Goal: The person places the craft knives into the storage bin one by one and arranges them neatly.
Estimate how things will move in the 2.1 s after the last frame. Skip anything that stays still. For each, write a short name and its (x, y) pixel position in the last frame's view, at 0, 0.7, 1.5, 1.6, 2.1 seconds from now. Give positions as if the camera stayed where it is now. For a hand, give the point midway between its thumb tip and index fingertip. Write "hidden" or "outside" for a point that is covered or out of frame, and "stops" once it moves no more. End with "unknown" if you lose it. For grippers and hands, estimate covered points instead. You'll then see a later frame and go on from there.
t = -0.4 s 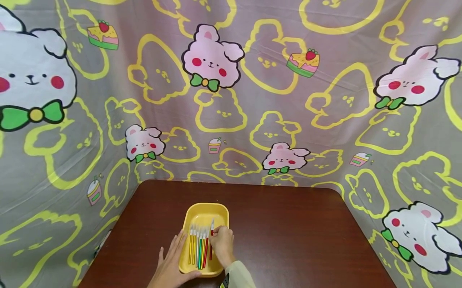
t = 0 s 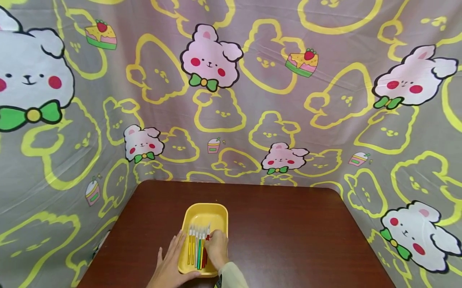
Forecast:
right hand: (208, 242) (209, 245) (208, 240) (209, 237) (216, 229)

